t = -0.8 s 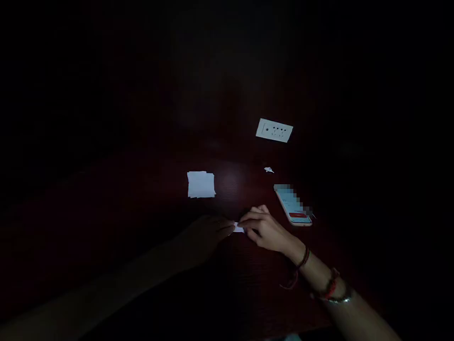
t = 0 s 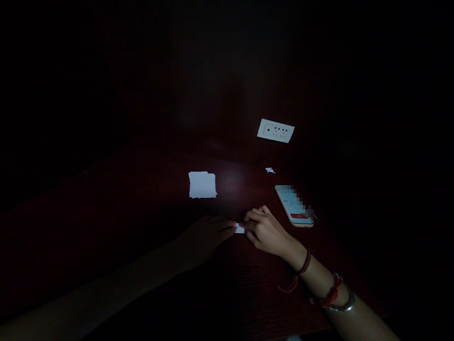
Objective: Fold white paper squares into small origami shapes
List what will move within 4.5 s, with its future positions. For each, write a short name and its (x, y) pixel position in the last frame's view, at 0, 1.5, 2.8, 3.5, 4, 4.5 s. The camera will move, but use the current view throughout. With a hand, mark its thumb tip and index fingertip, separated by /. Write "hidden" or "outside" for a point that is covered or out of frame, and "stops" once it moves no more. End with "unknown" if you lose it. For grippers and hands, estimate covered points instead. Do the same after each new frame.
small white origami star: (240, 228) (238, 228) (235, 227) (234, 220) (241, 207) (243, 210)
left hand: (219, 238)/(238, 231) (221, 240)/(240, 229) (211, 226)/(231, 209) (201, 212)/(215, 204) (202, 214)/(215, 207) (203, 214)/(216, 209)
right hand: (247, 230)/(245, 232) (246, 230)/(235, 223) (247, 224)/(245, 208) (239, 219)/(234, 192) (245, 214)/(240, 186) (249, 215)/(241, 190)

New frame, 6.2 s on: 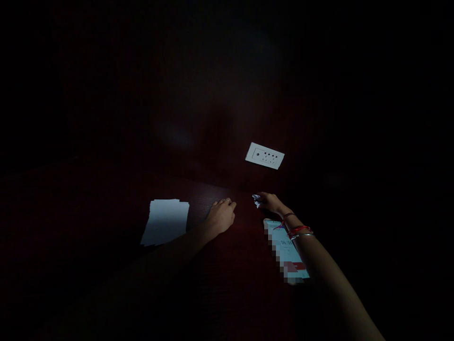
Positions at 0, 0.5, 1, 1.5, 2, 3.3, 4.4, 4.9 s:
white paper sheet: hidden hidden hidden hidden (142, 242) (162, 245) outside (208, 340)
left hand: (233, 212)/(235, 209) (232, 212)/(234, 211) (232, 212)/(233, 211) (234, 215)/(238, 214) (126, 256)/(146, 239) (100, 277)/(122, 228) outside outside/(180, 331)
right hand: (261, 207)/(256, 195) (263, 206)/(258, 198) (262, 206)/(257, 197) (272, 218)/(264, 211) (207, 260)/(201, 250) (185, 256)/(184, 253) (217, 332)/(216, 322) (207, 307)/(205, 271)

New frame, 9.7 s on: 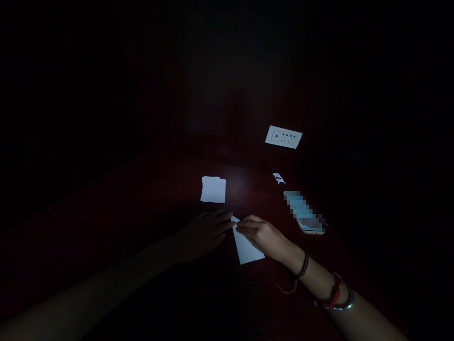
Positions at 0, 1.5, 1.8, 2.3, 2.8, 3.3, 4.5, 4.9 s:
right hand: (243, 235)/(235, 232) (244, 233)/(238, 232) (245, 233)/(239, 230) (245, 232)/(237, 231) (245, 232)/(239, 231) (245, 232)/(239, 232) (239, 243)/(235, 225) (242, 244)/(248, 236)

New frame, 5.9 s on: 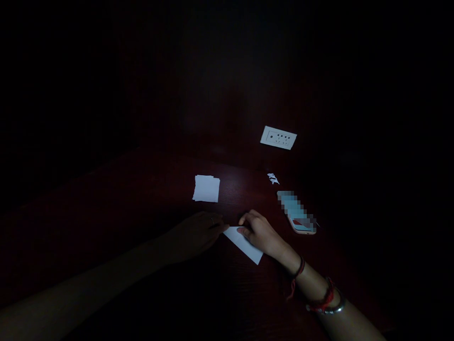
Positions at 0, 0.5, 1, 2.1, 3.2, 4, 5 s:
white paper sheet: (245, 243) (237, 246) (238, 252) (235, 249) (245, 248) (231, 234) (228, 238)
left hand: (216, 234)/(230, 227) (220, 227)/(225, 226) (220, 230)/(227, 230) (221, 231)/(227, 231) (218, 238)/(232, 231) (218, 235)/(229, 234) (217, 242)/(227, 237)
right hand: (241, 229)/(240, 227) (236, 225)/(234, 226) (233, 231)/(231, 231) (235, 232)/(232, 233) (240, 236)/(235, 234) (247, 228)/(239, 223) (246, 241)/(236, 245)

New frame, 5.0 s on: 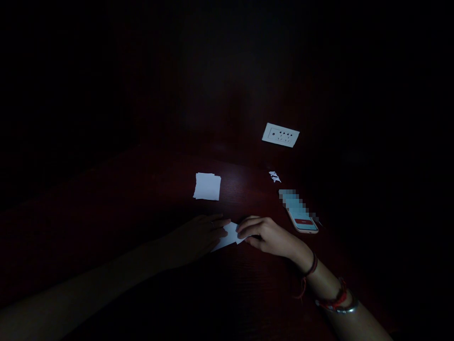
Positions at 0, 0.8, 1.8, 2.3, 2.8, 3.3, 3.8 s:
right hand: (248, 240)/(238, 244) (248, 240)/(237, 244) (248, 240)/(238, 245) (247, 241)/(239, 245) (240, 235)/(231, 227) (239, 234)/(233, 227) (246, 240)/(248, 239)

